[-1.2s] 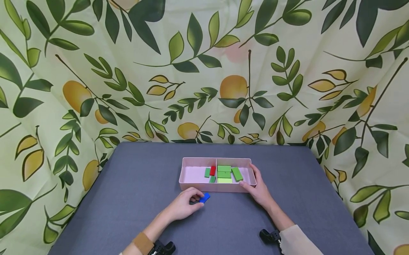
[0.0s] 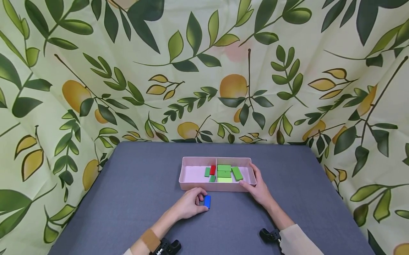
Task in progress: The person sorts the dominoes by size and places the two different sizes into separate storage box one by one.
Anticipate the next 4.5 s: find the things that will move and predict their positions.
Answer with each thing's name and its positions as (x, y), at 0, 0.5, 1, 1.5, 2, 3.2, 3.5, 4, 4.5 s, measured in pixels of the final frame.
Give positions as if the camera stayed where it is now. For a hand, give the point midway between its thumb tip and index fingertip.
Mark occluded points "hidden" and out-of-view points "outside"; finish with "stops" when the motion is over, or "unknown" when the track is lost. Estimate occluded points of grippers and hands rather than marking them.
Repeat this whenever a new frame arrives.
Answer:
small blue domino: (208, 202) (206, 199) (205, 187) (202, 173) (203, 167) (205, 173) (205, 176) stops
left hand: (209, 205) (207, 203) (206, 190) (203, 175) (204, 169) (206, 175) (206, 177) (209, 173) unknown

